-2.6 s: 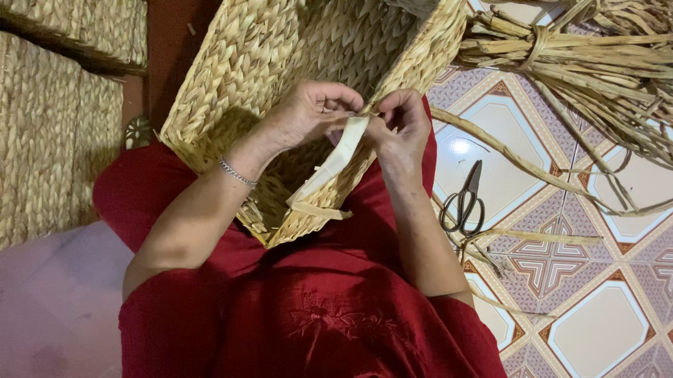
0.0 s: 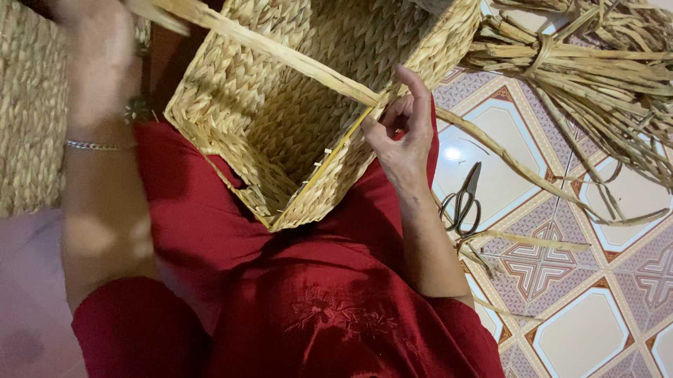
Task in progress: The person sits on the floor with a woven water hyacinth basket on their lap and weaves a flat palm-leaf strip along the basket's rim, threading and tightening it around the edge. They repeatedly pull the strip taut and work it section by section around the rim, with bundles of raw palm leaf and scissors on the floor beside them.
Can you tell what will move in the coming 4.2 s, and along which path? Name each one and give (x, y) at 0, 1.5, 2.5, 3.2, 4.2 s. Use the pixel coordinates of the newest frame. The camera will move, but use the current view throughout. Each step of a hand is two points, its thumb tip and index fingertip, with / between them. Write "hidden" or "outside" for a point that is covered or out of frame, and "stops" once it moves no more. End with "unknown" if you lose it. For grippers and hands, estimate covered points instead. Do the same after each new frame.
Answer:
flat palm-leaf strip: hidden (275, 96) (419, 186) (378, 143) (366, 186)
right hand: (372, 123)/(403, 69) (379, 126)/(384, 125) (458, 238)/(464, 239) (377, 150)/(388, 156) (379, 192)/(378, 203)

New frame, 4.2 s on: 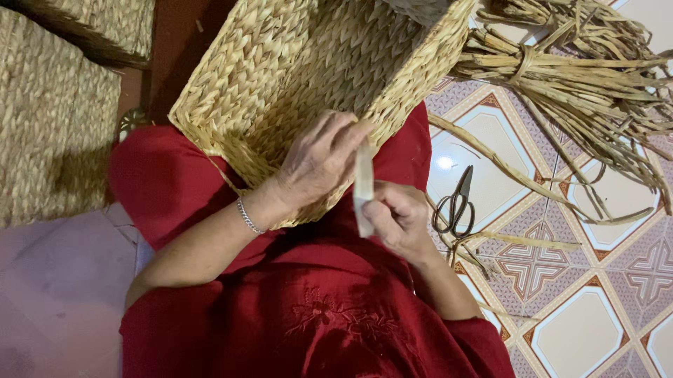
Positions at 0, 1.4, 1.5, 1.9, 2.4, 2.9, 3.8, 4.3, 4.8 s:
flat palm-leaf strip: (364, 189) (270, 75) (264, 68) (286, 115) (290, 101) (300, 111) (326, 99) (405, 183) (391, 173)
right hand: (376, 193)/(375, 205) (359, 134)/(375, 88) (361, 134)/(376, 89) (365, 134)/(387, 93) (361, 133)/(369, 126) (361, 134)/(370, 125) (402, 177)/(406, 177) (463, 235)/(466, 236) (411, 207)/(422, 180)

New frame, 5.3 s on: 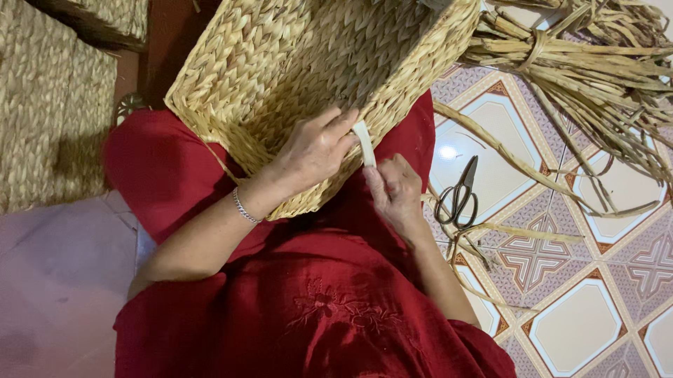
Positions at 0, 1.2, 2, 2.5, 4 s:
flat palm-leaf strip: (367, 149) (305, 127) (314, 127) (307, 134) (319, 158)
left hand: (354, 137)/(356, 110) (312, 87)/(333, 97) (335, 99)/(341, 99) (341, 122)/(349, 103) (361, 108)/(368, 92)
right hand: (368, 168)/(376, 178) (371, 128)/(375, 125) (363, 132)/(364, 124) (358, 124)/(379, 118) (384, 115)/(389, 111)

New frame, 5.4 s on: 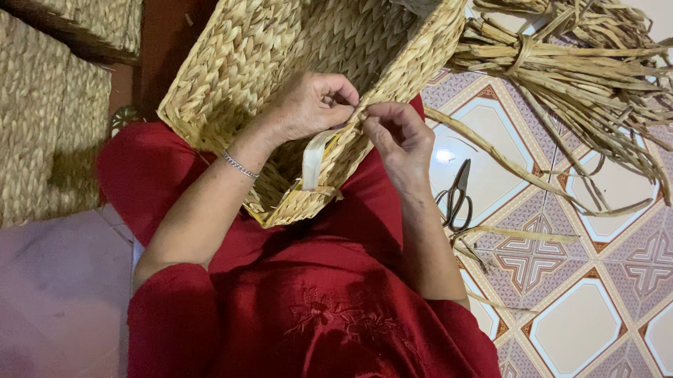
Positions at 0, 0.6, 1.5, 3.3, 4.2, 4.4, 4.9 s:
flat palm-leaf strip: (312, 166) (316, 168) (326, 167) hidden (289, 121) (295, 117) (308, 120)
left hand: (350, 112)/(352, 106) (361, 86)/(358, 78) (362, 89)/(365, 79) unknown
right hand: (369, 122)/(374, 113) (368, 121)/(375, 109) (364, 122)/(378, 107) (345, 137)/(367, 132) (343, 139)/(353, 136) (344, 138)/(353, 136) (345, 144)/(354, 132)

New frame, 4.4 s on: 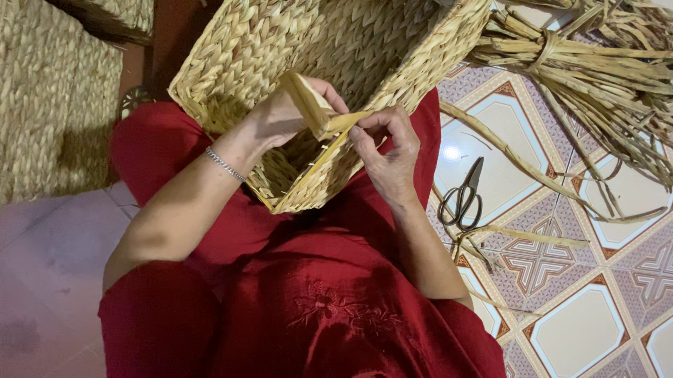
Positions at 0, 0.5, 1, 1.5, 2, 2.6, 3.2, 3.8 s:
flat palm-leaf strip: (307, 105) (321, 109) (330, 93) (405, 180) (371, 145) (356, 157) (359, 161) (363, 188)
left hand: (335, 109)/(344, 112) (346, 119)/(351, 107) (350, 120)/(355, 111) (346, 127)/(351, 111) (356, 130)/(347, 116) (349, 134)/(342, 131) (357, 124)/(356, 119) (349, 147)/(358, 121)
right hand: (356, 129)/(365, 128) (357, 136)/(367, 123) (403, 168)/(407, 169) (458, 228)/(460, 226) (387, 158)/(384, 152) (355, 173)/(365, 192) (357, 172)/(368, 191) (368, 198)/(364, 210)

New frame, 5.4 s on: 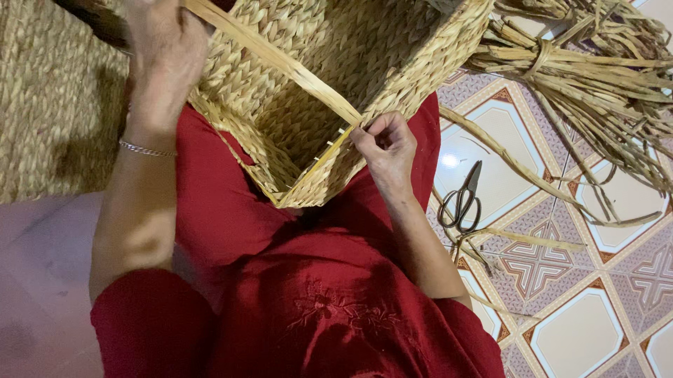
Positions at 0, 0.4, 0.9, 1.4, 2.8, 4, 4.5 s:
flat palm-leaf strip: (273, 57) (318, 91) (331, 88) (332, 101) (356, 144) (369, 195) (369, 195)
left hand: outside (331, 98)/(334, 92) (351, 116)/(347, 99) (348, 119)/(348, 108) (345, 145)/(345, 138) (377, 68)/(378, 70) (354, 67)/(356, 72)
right hand: (356, 128)/(373, 133) (356, 128)/(371, 130) (355, 132)/(365, 130) (353, 138)/(362, 129) (356, 160)/(356, 163) (567, 354)/(577, 325) unknown

